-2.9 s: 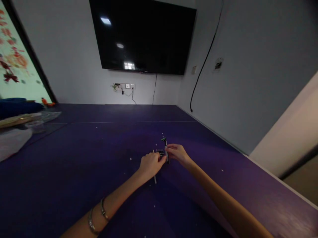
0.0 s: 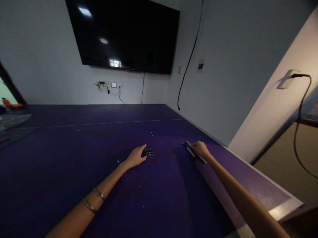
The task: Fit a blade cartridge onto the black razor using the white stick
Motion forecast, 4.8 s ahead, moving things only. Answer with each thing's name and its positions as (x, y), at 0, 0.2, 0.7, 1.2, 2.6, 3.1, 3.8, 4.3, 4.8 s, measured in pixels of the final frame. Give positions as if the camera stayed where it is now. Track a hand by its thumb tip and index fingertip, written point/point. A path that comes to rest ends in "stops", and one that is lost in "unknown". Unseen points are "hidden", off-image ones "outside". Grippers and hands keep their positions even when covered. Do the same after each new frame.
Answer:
pack of blade cartridges: (149, 152) (149, 152) (149, 151) (156, 152) (200, 148) stops
left hand: (146, 156)/(147, 146) (146, 156)/(147, 146) (147, 156)/(148, 146) (153, 156)/(154, 145) (153, 158)/(154, 149) (153, 160)/(154, 152) (152, 161)/(154, 153) (148, 160)/(150, 152) (121, 152)/(121, 147)
right hand: (191, 147)/(191, 149) (191, 147)/(191, 149) (191, 147)/(190, 148) (177, 148)/(175, 141) (200, 151)/(196, 149) (203, 153)/(197, 149) (201, 152)/(194, 148) (202, 149)/(194, 142) (177, 143)/(173, 140)

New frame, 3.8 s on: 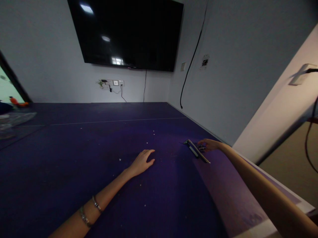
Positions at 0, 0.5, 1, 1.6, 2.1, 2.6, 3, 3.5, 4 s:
black and silver razor: (192, 149) (192, 149) (192, 149) (192, 149) (192, 149) (192, 149) (192, 149) (192, 149) (183, 142)
left hand: (154, 160)/(155, 152) (150, 158)/(152, 151) (123, 151)/(123, 145) (114, 151)/(114, 147) unknown
right hand: (204, 151)/(197, 147) (205, 149)/(197, 141) (179, 142)/(175, 139) (167, 148)/(166, 144) (167, 148)/(166, 144) (168, 147)/(167, 142) (192, 144)/(190, 142) (194, 150)/(192, 151) (184, 144)/(183, 144)

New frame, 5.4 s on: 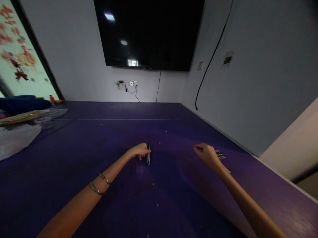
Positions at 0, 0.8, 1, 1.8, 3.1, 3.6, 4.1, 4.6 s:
white stick: (225, 168) (225, 168) (215, 156) (175, 155) (159, 159) stops
left hand: (151, 151)/(147, 156) (152, 156)/(147, 159) (151, 157)/(146, 160) (152, 156)/(148, 160) (144, 146)/(142, 150) (137, 143)/(137, 146) (136, 144)/(137, 147) (136, 145)/(137, 147)
right hand: (195, 147)/(193, 150) (216, 155)/(219, 158) (215, 155)/(220, 160) (175, 157)/(178, 163) (182, 145)/(182, 144) (220, 156)/(218, 148) (226, 157)/(215, 150) (219, 155)/(212, 148)

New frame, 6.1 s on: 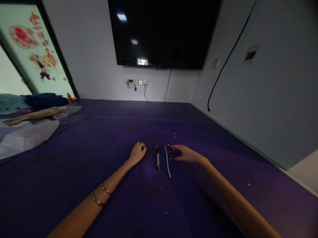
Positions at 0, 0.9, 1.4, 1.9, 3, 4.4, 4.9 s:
black and silver razor: (158, 157) (158, 157) (158, 157) (158, 157) (146, 148) (149, 146) (156, 149)
left hand: (145, 147)/(146, 150) (133, 143)/(130, 139) (133, 144)/(130, 140) (146, 146)/(145, 148) (149, 142)/(151, 145) (152, 140)/(152, 147) (159, 147)/(160, 153)
right hand: (176, 159)/(170, 148) (198, 154)/(194, 150) unknown

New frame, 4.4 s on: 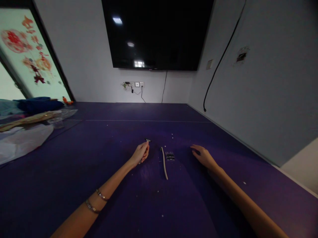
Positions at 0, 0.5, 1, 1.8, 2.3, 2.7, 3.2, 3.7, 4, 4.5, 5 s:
black and silver razor: (146, 149) (153, 151) (153, 152) (145, 147) (146, 148) (147, 149) (152, 150) (154, 150) (156, 152) (159, 155) (161, 154)
white stick: (164, 163) (164, 163) (164, 163) (164, 163) (164, 163) (164, 163) (165, 158) (176, 143) (176, 150) (173, 150) (175, 147)
left hand: (149, 142)/(148, 149) (155, 149)/(156, 155) (155, 150)/(157, 155) (147, 142)/(150, 147) (148, 142)/(151, 148) (150, 145)/(154, 144) (156, 150)/(157, 148) (160, 155)/(155, 152) (161, 155)/(157, 154) (163, 158)/(159, 157) (165, 156)/(161, 155)
right hand: (193, 151)/(189, 148) (160, 144)/(157, 142) (161, 144)/(158, 143) (155, 146)/(152, 146) (159, 145)/(158, 146) (161, 160)/(167, 165) (166, 161)/(168, 167) (182, 146)/(177, 144) (182, 152)/(178, 151) (181, 152)/(176, 150) (182, 149)/(178, 148)

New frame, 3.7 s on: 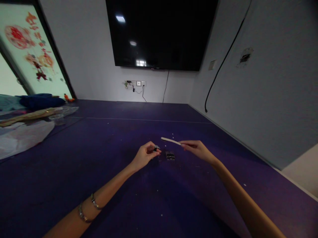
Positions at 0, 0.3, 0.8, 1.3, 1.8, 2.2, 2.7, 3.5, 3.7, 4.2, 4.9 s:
black and silver razor: (155, 149) (156, 151) (159, 154) (161, 152) (154, 154) (159, 156) (158, 155) (156, 154) (157, 154) (156, 155) (153, 142)
white stick: (176, 143) (177, 150) (174, 149) (175, 146) (171, 150) (172, 149) (174, 149) (174, 151) (176, 149) (175, 151) (170, 146)
left hand: (160, 154)/(156, 151) (161, 154)/(157, 153) (164, 157)/(159, 156) (165, 155)/(161, 154) (163, 156)/(160, 156) (164, 157)/(161, 157) (163, 158)/(160, 157) (163, 158)/(160, 157) (164, 158)/(159, 156) (164, 158)/(159, 157) (152, 144)/(156, 144)
right hand: (183, 146)/(177, 144) (182, 152)/(178, 151) (181, 152)/(177, 150) (182, 149)/(178, 148) (181, 152)/(176, 149) (181, 152)/(177, 149) (182, 152)/(178, 150) (183, 153)/(179, 151) (183, 153)/(179, 150) (183, 154)/(178, 152) (170, 152)/(169, 150)

